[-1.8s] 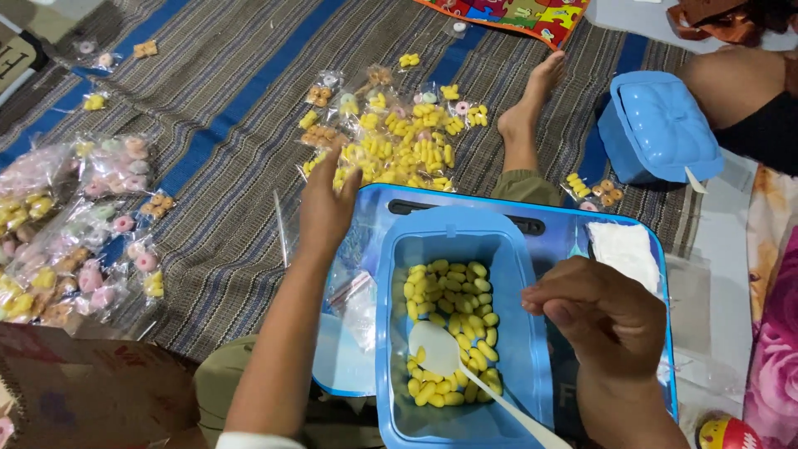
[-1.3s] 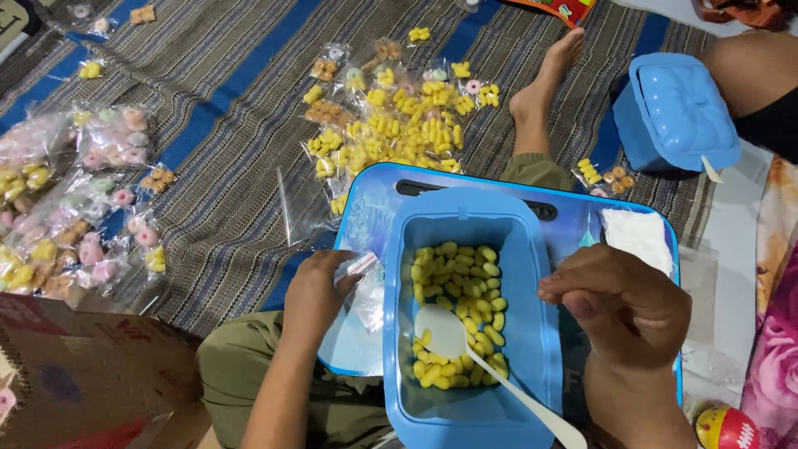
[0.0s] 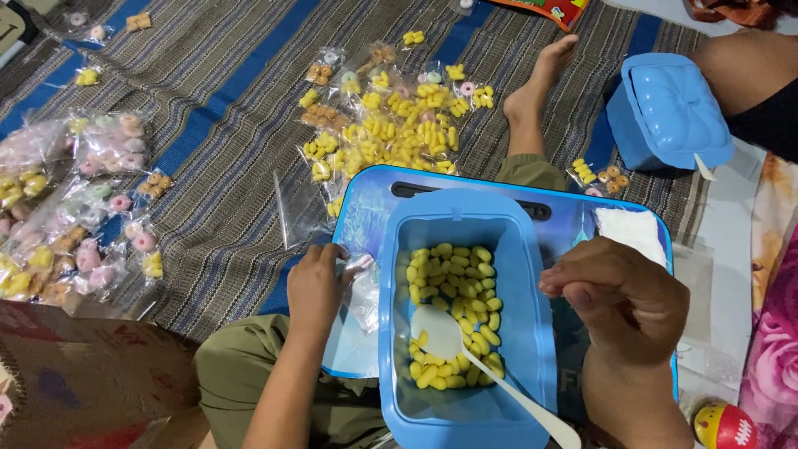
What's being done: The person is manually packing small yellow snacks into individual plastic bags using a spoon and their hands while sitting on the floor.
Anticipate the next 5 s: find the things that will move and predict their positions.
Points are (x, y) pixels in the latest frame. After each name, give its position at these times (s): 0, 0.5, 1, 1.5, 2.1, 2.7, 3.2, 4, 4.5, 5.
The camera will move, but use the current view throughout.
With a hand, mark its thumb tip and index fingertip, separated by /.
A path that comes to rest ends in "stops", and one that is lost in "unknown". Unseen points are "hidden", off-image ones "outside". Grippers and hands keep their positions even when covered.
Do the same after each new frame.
white plastic spoon: (483, 365) (483, 365) (483, 365) (483, 365) (483, 365) (483, 365) (483, 365) (483, 365) (482, 356) (510, 260)
small clear plastic bag: hidden (357, 275) (347, 264) (356, 255) (429, 283) (449, 302) (452, 303) (433, 287) (322, 307) (317, 310)
left hand: (349, 276)/(339, 257) (349, 262)/(341, 261) (332, 250)/(323, 248) (336, 240)/(331, 243) (386, 288)/(383, 277) (442, 315)/(445, 294) (445, 315)/(441, 306) (413, 302)/(410, 283) (343, 308)/(330, 293) (336, 309)/(326, 296)
right hand: (567, 290)/(560, 278) (568, 289)/(561, 276) (563, 290)/(555, 275) (553, 292)/(546, 279) (501, 298)/(491, 264) (477, 295)/(472, 285) (480, 298)/(484, 297) (511, 301)/(500, 271) (521, 391)/(494, 378) (574, 274)/(552, 260)

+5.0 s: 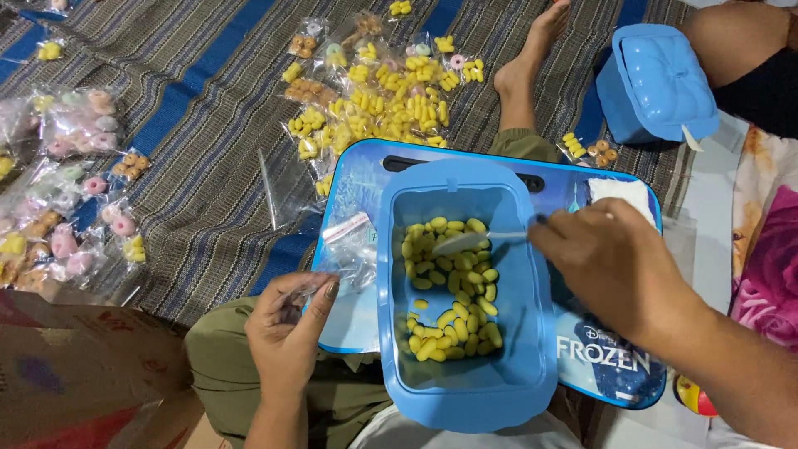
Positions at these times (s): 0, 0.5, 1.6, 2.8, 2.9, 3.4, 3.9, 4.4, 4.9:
white plastic spoon: (505, 236) (486, 276) (552, 275) (536, 267) (533, 265) (527, 246) (529, 240) (525, 229) (525, 227)
small clear plastic bag: (312, 293) (311, 296) (418, 277) (450, 321) (452, 316) (457, 292) (457, 288) (448, 271) (441, 259)
left hand: (332, 292)/(320, 279) (338, 294)/(329, 281) (396, 306)/(393, 269) (430, 332)/(439, 291) (432, 329)/(439, 287) (432, 321)/(445, 275) (430, 307)/(439, 269) (427, 300)/(434, 250) (424, 289)/(428, 239)
right hand: (568, 247)/(547, 234) (530, 277)/(508, 268) (638, 266)/(617, 263) (626, 250)/(604, 248) (626, 249)/(601, 245) (635, 243)/(610, 235) (651, 240)/(617, 230) (651, 253)/(620, 231) (661, 281)/(617, 234)

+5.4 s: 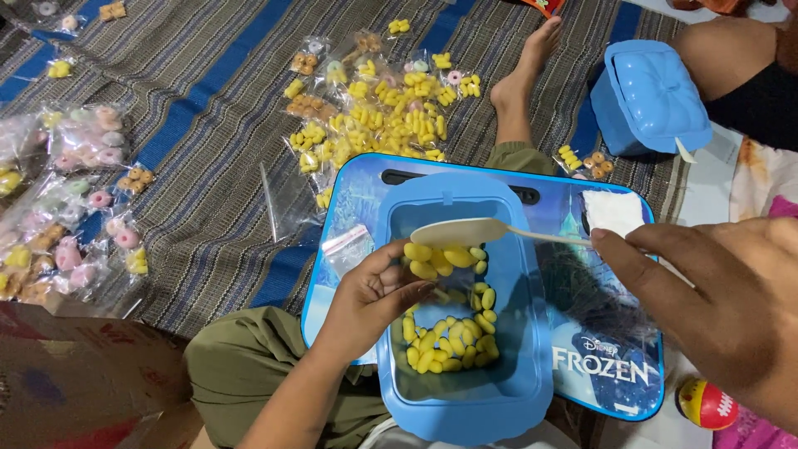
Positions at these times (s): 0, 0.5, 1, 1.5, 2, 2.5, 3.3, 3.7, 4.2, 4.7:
white plastic spoon: (516, 232) (517, 229) (556, 239) (493, 332) stops
small clear plastic bag: (443, 264) (439, 259) (414, 247) (427, 251) (440, 249) (440, 246) (440, 254) (443, 254) (444, 261) (442, 265)
left hand: (421, 290)/(423, 243) (419, 291)/(416, 234) (401, 281)/(393, 225) (415, 292)/(400, 233) (431, 288)/(418, 231) (417, 281)/(408, 226) (409, 270)/(414, 244) (414, 273)/(419, 250) stops
right hand: (650, 286)/(605, 240) (653, 296)/(609, 241) (652, 279)/(628, 252) (507, 280)/(493, 265) (478, 260)/(472, 251) (475, 267)/(473, 246) (477, 275)/(480, 259) (476, 268)/(473, 255) (486, 271)/(483, 255) (465, 278)/(466, 257)

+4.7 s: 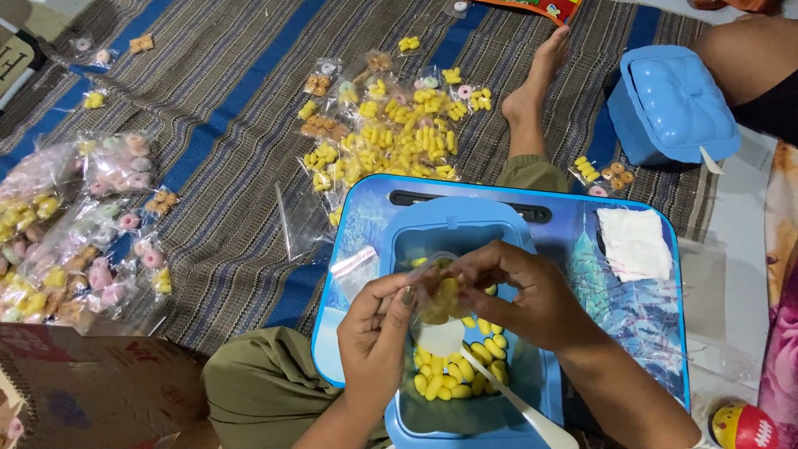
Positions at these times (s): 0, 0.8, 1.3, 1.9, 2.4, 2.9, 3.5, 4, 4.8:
small clear plastic bag: (441, 292) (457, 306) (455, 321) (449, 319) (417, 312) (414, 315) (438, 308) (441, 302) (450, 307)
left hand: (409, 300)/(415, 280) (442, 311)/(442, 284) (445, 317)/(446, 282) (420, 329)/(424, 293) (386, 324)/(376, 290) (384, 323)/(374, 287) (403, 321)/(399, 284) (417, 317)/(412, 276) (421, 312)/(425, 286)
right hand: (465, 305)/(466, 283) (462, 296)/(459, 283) (461, 285)/(457, 274) (537, 288)/(539, 270) (599, 274)/(597, 262) (666, 289)/(643, 271) (526, 291)/(520, 275) (471, 294)/(472, 281) (476, 300)/(475, 276)

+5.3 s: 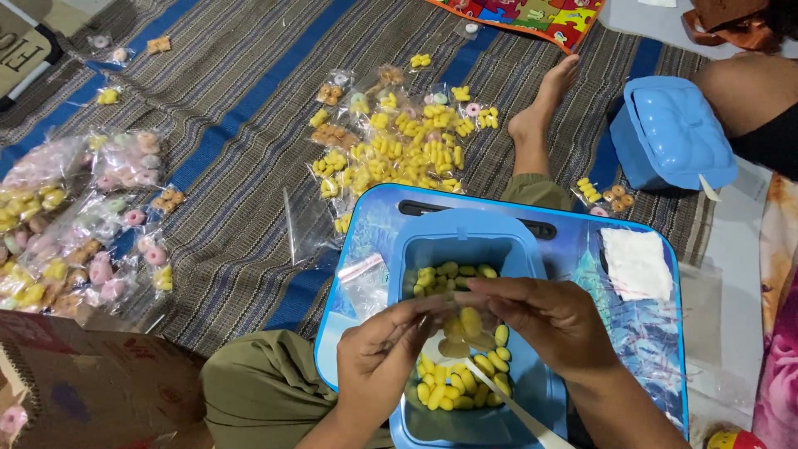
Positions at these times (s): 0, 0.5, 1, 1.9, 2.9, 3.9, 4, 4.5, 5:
small clear plastic bag: (463, 324) (467, 337) (469, 341) (464, 326) (492, 326) hidden hidden hidden hidden
left hand: (425, 329)/(439, 302) (418, 345)/(440, 320) (421, 335)/(429, 302) (435, 340)/(421, 300) (344, 299)/(336, 272) (361, 269)/(357, 260) (366, 272)/(360, 260) (373, 264)/(362, 261) (363, 264)/(362, 258)
right hand: (496, 310)/(479, 285) (508, 330)/(489, 318) (501, 324)/(486, 321) (497, 340)/(483, 292) (496, 298)/(486, 286) (539, 267)/(528, 251) (525, 276)/(512, 260) (515, 281)/(501, 262) (517, 281)/(501, 263)

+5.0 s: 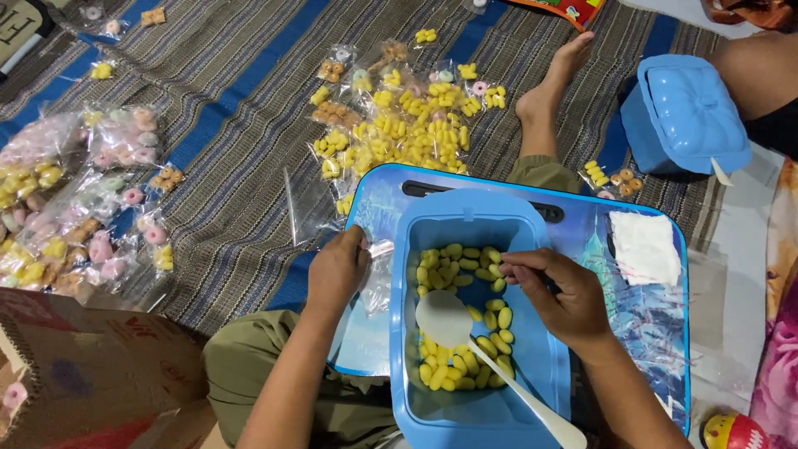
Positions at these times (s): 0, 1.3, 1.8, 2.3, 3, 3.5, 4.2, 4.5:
small clear plastic bag: hidden (370, 254) (370, 243) (370, 246) (367, 252) (374, 240) (457, 277) (454, 299)
left hand: (363, 250)/(361, 245) (359, 231)/(356, 232) (350, 219)/(351, 224) (348, 230)/(345, 229) (350, 225)/(350, 227) (360, 246)/(353, 230) (358, 275)/(363, 231) (474, 345)/(436, 252)
right hand: (520, 269)/(504, 250) (517, 271)/(503, 251) (512, 272)/(499, 252) (510, 271)/(497, 251) (421, 232)/(404, 218) (374, 212)/(367, 208) (460, 239)/(454, 234) (473, 271)/(475, 266)

